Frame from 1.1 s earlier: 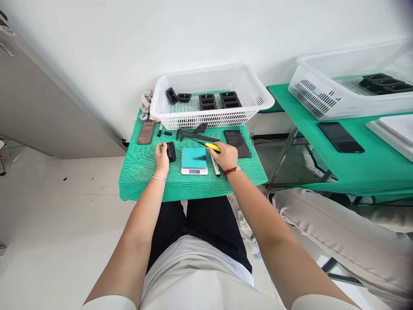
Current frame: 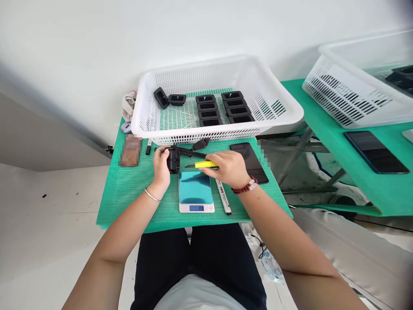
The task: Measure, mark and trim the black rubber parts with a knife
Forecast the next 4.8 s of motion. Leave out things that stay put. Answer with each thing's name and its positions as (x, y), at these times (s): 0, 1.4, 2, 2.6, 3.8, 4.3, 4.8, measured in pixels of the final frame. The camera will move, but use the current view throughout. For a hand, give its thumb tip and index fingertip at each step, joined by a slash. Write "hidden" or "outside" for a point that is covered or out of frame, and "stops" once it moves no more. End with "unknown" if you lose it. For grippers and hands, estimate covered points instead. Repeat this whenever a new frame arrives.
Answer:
left hand: (167, 150)/(170, 150) (159, 147)/(165, 150) (160, 148)/(164, 149) (162, 148)/(165, 149) (159, 147)/(162, 148) stops
right hand: (200, 169)/(208, 164) (195, 170)/(204, 167) (195, 171)/(204, 166) (194, 170)/(204, 166) (193, 171)/(202, 167) (192, 172)/(201, 167) (194, 168)/(203, 164)

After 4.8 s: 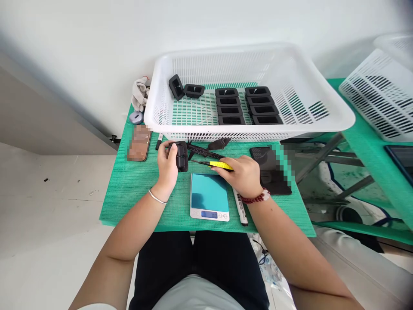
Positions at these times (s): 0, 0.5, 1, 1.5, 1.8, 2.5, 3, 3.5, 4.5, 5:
black rubber part: (181, 157) (181, 157) (183, 158) (181, 157) (178, 153) (178, 152) (177, 152) (178, 154) (190, 164) (189, 164)
yellow utility knife: (219, 164) (217, 167) (219, 168) (216, 171) (215, 169) (215, 168) (218, 165) (220, 163) (227, 161) (225, 168)
left hand: (174, 142)/(174, 144) (175, 143)/(174, 144) (179, 143)/(178, 145) (175, 141)/(173, 144) (165, 142)/(168, 144) (163, 144)/(166, 144) (163, 143)/(167, 145) (164, 143)/(168, 145) (189, 146)/(191, 147) (188, 146)/(192, 148)
right hand: (210, 169)/(219, 166) (210, 171)/(219, 167) (211, 171)/(221, 166) (209, 174)/(219, 168) (208, 172)/(219, 168) (212, 168)/(220, 165) (212, 168)/(220, 164) (212, 168)/(221, 164) (218, 165)/(227, 163) (216, 170)/(224, 165)

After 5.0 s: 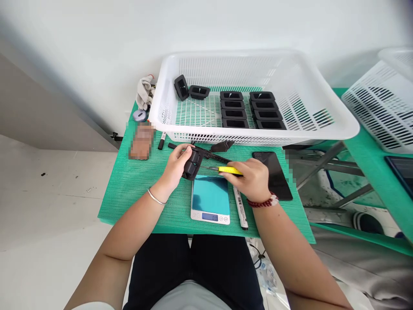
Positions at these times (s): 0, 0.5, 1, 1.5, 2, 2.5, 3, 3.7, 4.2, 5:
yellow utility knife: (228, 171) (224, 173) (222, 172) (226, 167) (231, 163) (232, 165) (233, 161) (230, 167) (233, 170) (234, 173)
left hand: (192, 146)/(195, 149) (191, 146)/(194, 148) (189, 144)/(192, 149) (191, 145)/(193, 149) (194, 148)/(195, 148) (194, 148)/(197, 150) (200, 156)/(193, 144) (184, 147)/(191, 153) (188, 148)/(192, 154) (189, 154)/(197, 159)
right hand: (218, 172)/(227, 167) (217, 174)/(224, 169) (216, 173)/(223, 169) (218, 170)/(224, 166) (221, 167)/(228, 164) (223, 166)/(229, 164) (226, 162)/(230, 160) (222, 169)/(227, 166) (224, 172)/(227, 170) (226, 172)/(229, 170)

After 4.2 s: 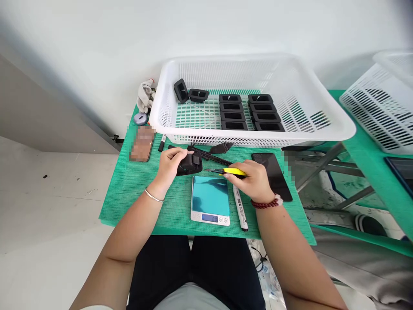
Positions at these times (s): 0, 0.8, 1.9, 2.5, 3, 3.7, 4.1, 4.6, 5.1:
black rubber part: (189, 164) (191, 168) (193, 170) (192, 170) (193, 169) (191, 166) (191, 169) (193, 172) (203, 163)
yellow utility knife: (232, 171) (233, 174) (241, 168) (234, 168) (236, 167) (229, 173) (233, 172) (238, 168) (241, 162)
left hand: (187, 150)/(192, 156) (189, 155)/(196, 161) (189, 158)/(196, 164) (189, 158)/(196, 164) (189, 157)/(193, 164) (185, 155)/(190, 159) (189, 157)/(194, 162) (194, 159)/(197, 164) (207, 172)/(205, 155)
right hand: (223, 174)/(226, 171) (225, 173)/(229, 172) (230, 170)/(231, 170) (227, 172)/(230, 171) (228, 171)/(233, 169) (223, 174)/(231, 173) (226, 173)/(230, 171) (228, 171)/(231, 169) (233, 163)/(236, 167)

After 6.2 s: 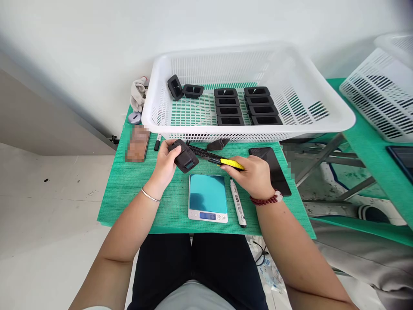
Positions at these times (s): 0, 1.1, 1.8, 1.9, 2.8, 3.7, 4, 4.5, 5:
black rubber part: (184, 157) (184, 161) (185, 162) (185, 162) (185, 163) (187, 166) (186, 164) (188, 165) (188, 168)
yellow utility knife: (230, 163) (225, 171) (225, 172) (225, 172) (227, 172) (228, 166) (225, 171) (226, 165) (232, 161)
left hand: (181, 145)/(178, 143) (181, 148)/(184, 147) (180, 148)/(185, 148) (180, 148)/(186, 148) (182, 151)/(188, 149) (187, 150)/(191, 154) (185, 148)/(189, 152) (189, 150)/(189, 154) (191, 152)/(191, 155)
right hand: (220, 166)/(228, 165) (217, 175)/(221, 171) (217, 176)/(221, 173) (217, 176)/(221, 173) (219, 174)/(220, 171) (219, 170)/(227, 166) (218, 172)/(225, 168) (219, 168)/(227, 165) (222, 164)/(230, 162)

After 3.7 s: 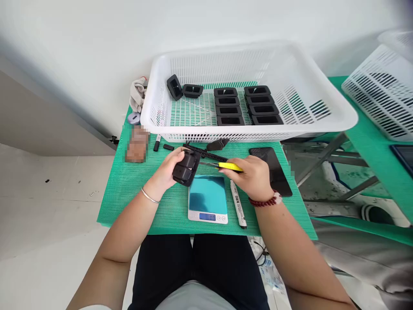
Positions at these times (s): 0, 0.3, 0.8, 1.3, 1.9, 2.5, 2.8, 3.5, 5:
black rubber part: (186, 167) (185, 164) (186, 166) (187, 168) (187, 167) (191, 161) (189, 161) (188, 153) (185, 158)
yellow utility knife: (228, 166) (225, 171) (226, 166) (231, 161) (230, 165) (231, 162) (235, 159) (231, 161) (229, 165)
left hand: (186, 151)/(190, 155) (184, 149)/(187, 153) (188, 151)/(188, 154) (190, 153)/(190, 156) (189, 152)/(191, 156) (189, 152)/(193, 148) (185, 148)/(192, 148) (179, 143)/(181, 150) (175, 141)/(177, 152)
right hand: (218, 170)/(226, 167) (218, 173)/(225, 168) (219, 169)/(226, 166) (222, 165)/(230, 163) (221, 168)/(227, 165) (222, 165)/(229, 162) (226, 161)/(232, 160) (223, 163)/(230, 161) (220, 167)/(228, 164)

